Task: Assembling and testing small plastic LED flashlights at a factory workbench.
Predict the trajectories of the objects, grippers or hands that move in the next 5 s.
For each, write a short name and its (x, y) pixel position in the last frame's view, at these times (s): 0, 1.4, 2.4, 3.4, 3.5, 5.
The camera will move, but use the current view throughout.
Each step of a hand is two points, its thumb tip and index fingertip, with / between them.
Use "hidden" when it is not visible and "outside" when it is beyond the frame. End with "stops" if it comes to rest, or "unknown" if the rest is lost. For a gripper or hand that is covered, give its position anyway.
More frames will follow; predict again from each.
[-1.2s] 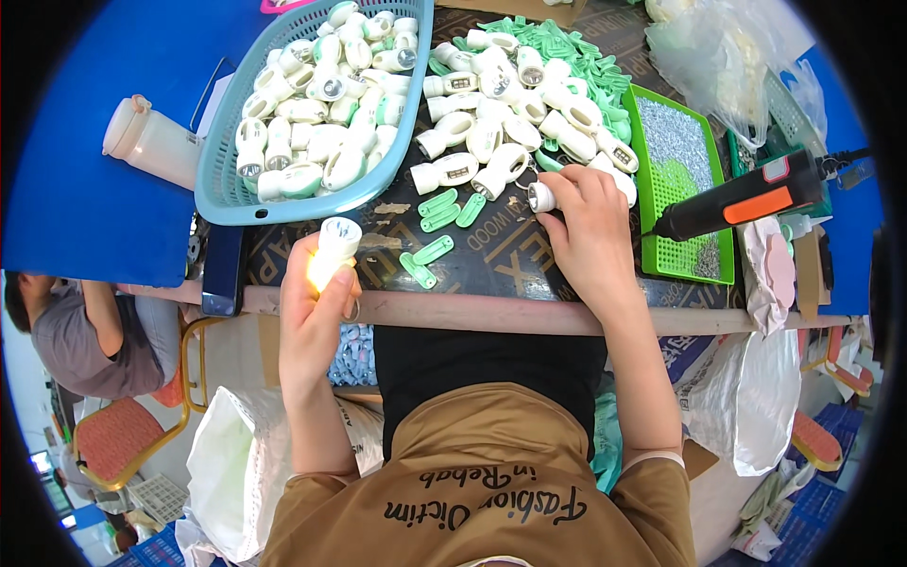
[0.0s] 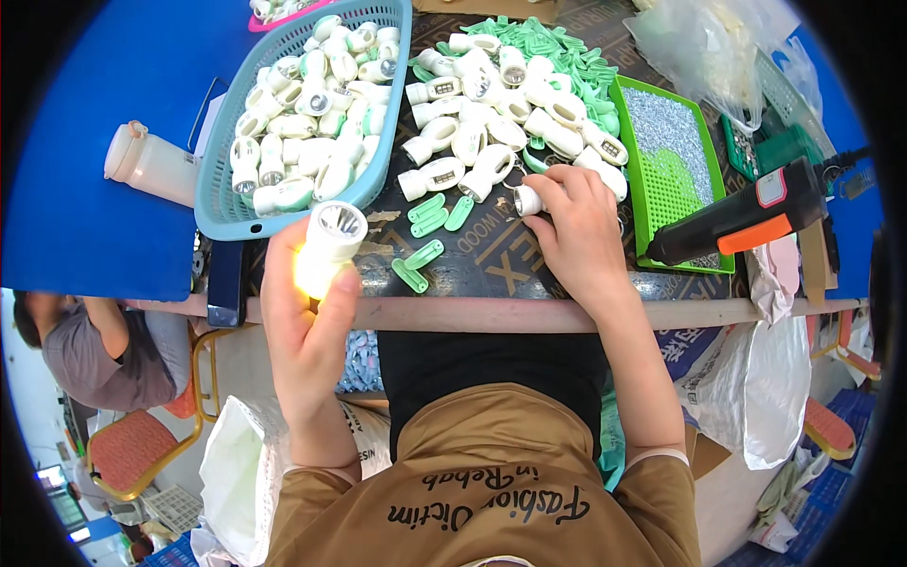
white LED flashlight: (327, 248) (241, 116) hidden hidden hidden hidden
white LED flashlight: hidden (530, 206) (543, 254) (529, 273) (529, 273) (537, 290)
mint green battery cover: hidden hidden hidden (586, 309) (587, 310) (527, 292)
left hand: (347, 271)/(330, 227) (279, 131)/(244, 94) (542, 290)/(520, 230) (525, 296)/(528, 250) (529, 295)/(534, 251) (528, 312)/(531, 277)

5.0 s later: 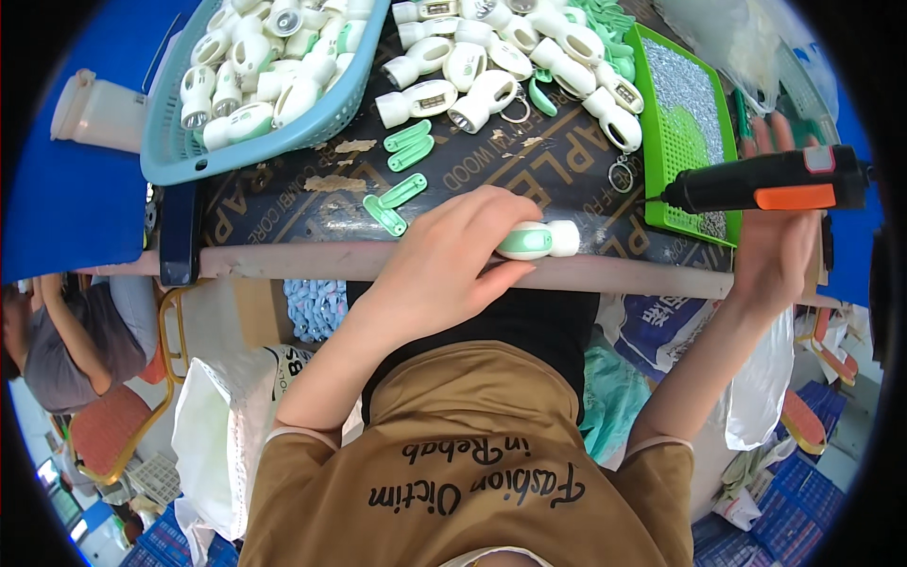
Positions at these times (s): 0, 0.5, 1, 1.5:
black and orange electric screwdriver: (762, 180) (772, 210) (771, 224) (755, 171)
left hand: (525, 264)/(532, 224) (515, 266)/(529, 243) (513, 261)/(539, 234) (520, 257)/(539, 172)
right hand: (806, 210)/(808, 143) (772, 217)/(783, 152) (749, 213)/(779, 167) (545, 249)/(543, 227)

